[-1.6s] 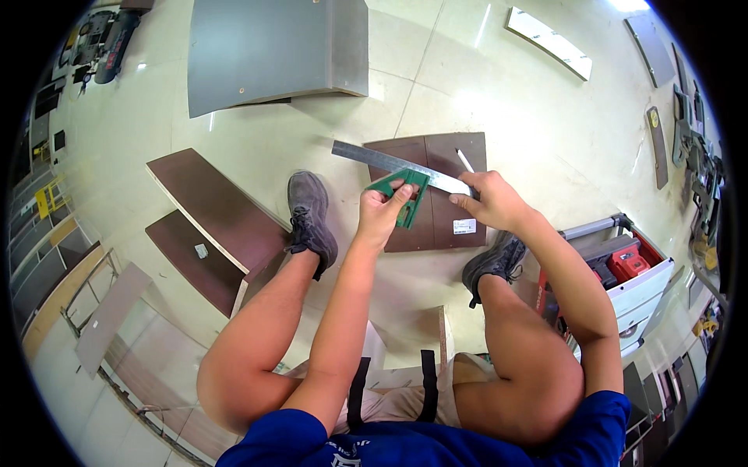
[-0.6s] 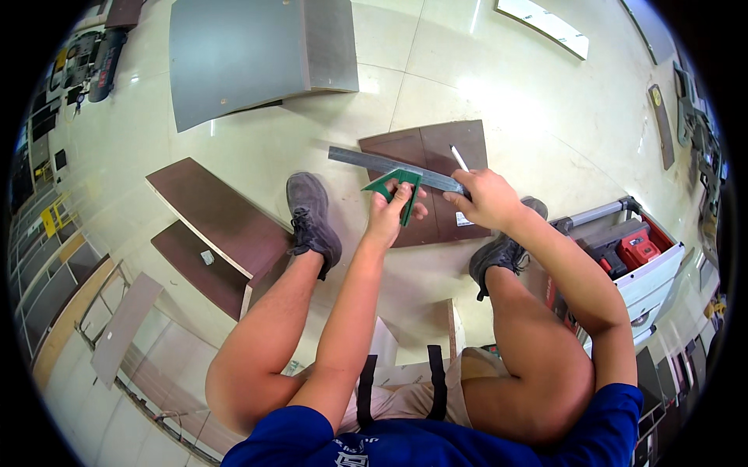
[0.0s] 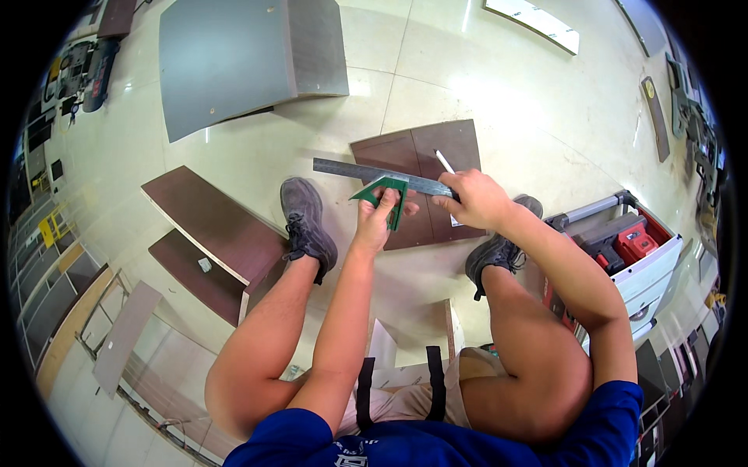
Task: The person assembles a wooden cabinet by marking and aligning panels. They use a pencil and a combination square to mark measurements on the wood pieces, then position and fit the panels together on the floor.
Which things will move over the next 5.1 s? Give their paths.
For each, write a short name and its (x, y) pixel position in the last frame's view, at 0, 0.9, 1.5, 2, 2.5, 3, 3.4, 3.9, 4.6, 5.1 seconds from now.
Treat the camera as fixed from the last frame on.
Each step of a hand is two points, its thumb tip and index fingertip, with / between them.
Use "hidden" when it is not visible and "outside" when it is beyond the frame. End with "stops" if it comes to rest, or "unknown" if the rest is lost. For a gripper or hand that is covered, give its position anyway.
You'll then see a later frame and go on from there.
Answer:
combination square with green head and steel blade: (387, 182) (386, 179) (388, 176) (387, 184) (380, 174) (400, 176) (403, 174) stops
white marking pencil: (445, 162) (445, 159) (444, 161) (442, 168) (447, 160) (439, 157) (444, 143) (447, 139) stops
left hand: (388, 188)/(399, 194) (390, 187)/(400, 186) (387, 181)/(395, 182) (381, 186)/(395, 195) (378, 178)/(385, 179) (393, 180)/(401, 183) stops
right hand: (441, 200)/(448, 193) (440, 197)/(447, 189) (437, 198)/(442, 191) (438, 203)/(441, 198) (441, 197)/(445, 190) (421, 191)/(432, 193) (414, 185)/(432, 184) stops

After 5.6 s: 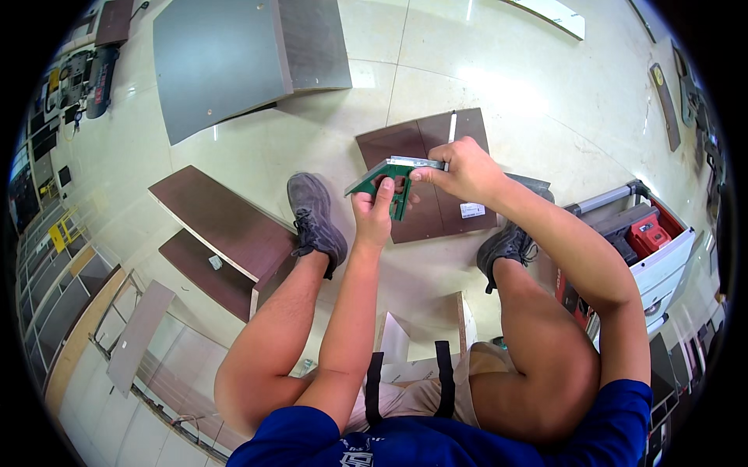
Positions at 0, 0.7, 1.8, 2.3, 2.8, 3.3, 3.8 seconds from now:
combination square with green head and steel blade: (413, 165) (412, 165) (377, 152) (378, 149) stops
white marking pencil: (452, 127) (452, 128) (388, 115) (409, 139) (421, 126) stops
left hand: (392, 177)/(404, 174) (391, 176)/(402, 175) (360, 165)/(368, 166) (357, 162)/(362, 180) (350, 160)/(352, 181) (364, 168)/(358, 182) (365, 168)/(357, 183)
right hand: (415, 177)/(440, 175) (414, 178)/(439, 176) (374, 162)/(391, 145) (403, 150)/(394, 139) (409, 144)/(404, 132) stops

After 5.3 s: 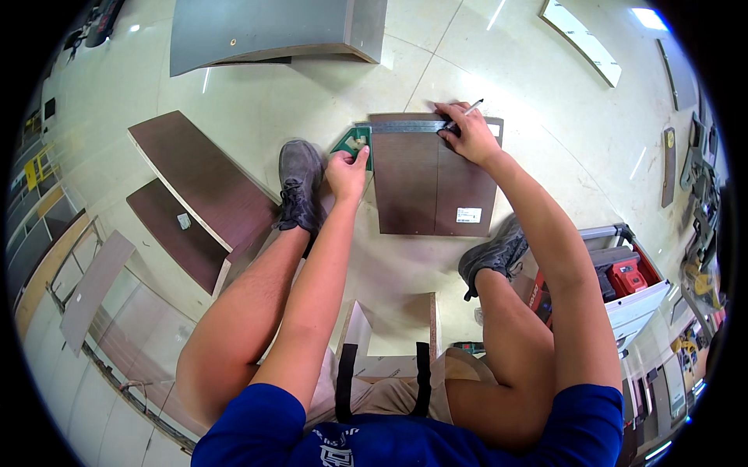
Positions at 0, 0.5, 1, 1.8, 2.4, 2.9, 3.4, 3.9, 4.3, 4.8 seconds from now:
left hand: (368, 147)/(354, 160) (369, 150)/(354, 161) (369, 151)/(354, 162) (366, 151)/(352, 162) (368, 149)/(354, 162) (368, 148)/(354, 161) (368, 148)/(355, 162) (369, 149)/(355, 160) (365, 152)/(343, 155) (413, 161)/(397, 132)
right hand: (444, 133)/(439, 108) (443, 133)/(443, 121) (444, 135)/(445, 124) (443, 137)/(446, 126) (443, 135)/(442, 113) stops

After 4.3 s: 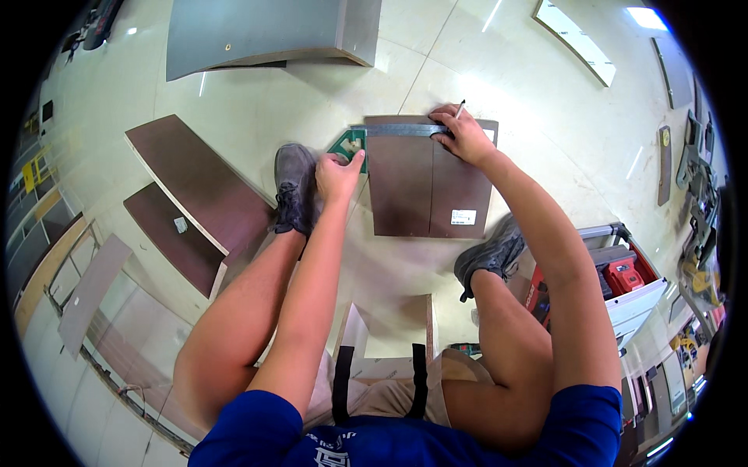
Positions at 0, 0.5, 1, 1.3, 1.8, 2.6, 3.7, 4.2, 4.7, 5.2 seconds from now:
white marking pencil: (459, 110) (459, 110) (454, 112) (455, 113) (533, 127) hidden hidden hidden hidden hidden
left hand: (358, 155)/(337, 159) (406, 164)/(390, 135) (408, 164)/(391, 137) (411, 163)/(394, 134) (418, 161)/(401, 133) (417, 160)/(403, 130) (417, 154)/(406, 127) (415, 153)/(406, 124) (402, 135)/(398, 120) (383, 118)/(377, 101)
right hand: (436, 136)/(433, 116) (437, 137)/(433, 117) (435, 138)/(431, 117) (436, 137)/(432, 116) (492, 128)/(504, 120) (484, 135)/(496, 141) stops

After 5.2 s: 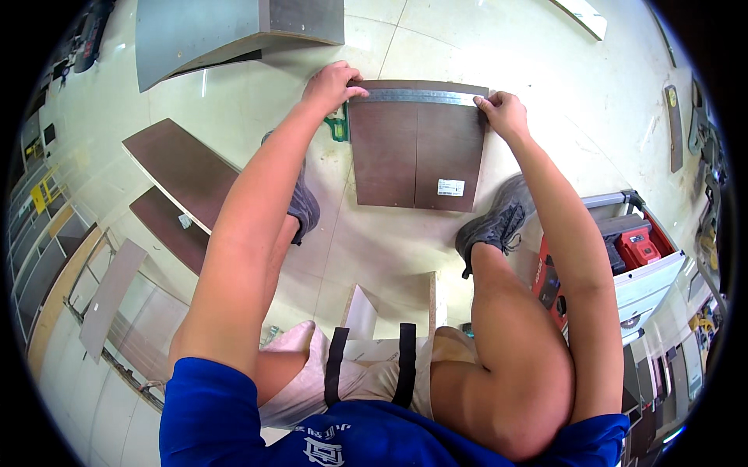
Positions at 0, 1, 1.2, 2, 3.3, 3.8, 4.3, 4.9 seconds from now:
combination square with green head and steel blade: (375, 95) (371, 96) (373, 97) (368, 102) outside outside outside outside
left hand: (364, 94)/(357, 78) (356, 97)/(352, 81) (356, 98)/(346, 86) (341, 109)/(338, 103) outside outside outside outside
right hand: (474, 99)/(489, 109) (475, 100)/(489, 109) (477, 101)/(491, 108) (476, 102)/(490, 108) outside outside outside outside

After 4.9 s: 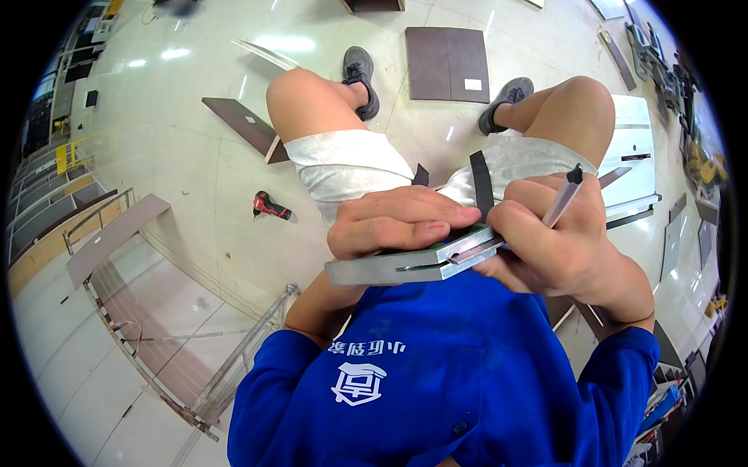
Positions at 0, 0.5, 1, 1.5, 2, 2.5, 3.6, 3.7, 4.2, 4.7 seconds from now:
combination square with green head and steel blade: (441, 260) (441, 243) (440, 246) (434, 241) (433, 251) (434, 214) (385, 61) (389, 64) (383, 72) (383, 59)
white marking pencil: (562, 198) (551, 179) (544, 183) (534, 174) (531, 181) (516, 159) outside (424, 3) (414, 13) (411, 10)
left hand: (435, 266)/(452, 226) (447, 247)/(455, 215) (453, 242)/(450, 224) (441, 242)/(436, 216) (439, 250)/(450, 221) (448, 222)/(450, 197) (380, 73)/(394, 85) (386, 78)/(396, 89) (370, 81)/(399, 75) (380, 71)/(392, 79)
right hand: (471, 258)/(512, 227) (474, 248)/(505, 218) (465, 251)/(502, 224) (467, 252)/(491, 218) (469, 252)/(487, 222) (466, 226)/(484, 200) (405, 66)/(427, 62) (411, 72)/(434, 68) (407, 80)/(428, 77) (402, 69)/(425, 65)

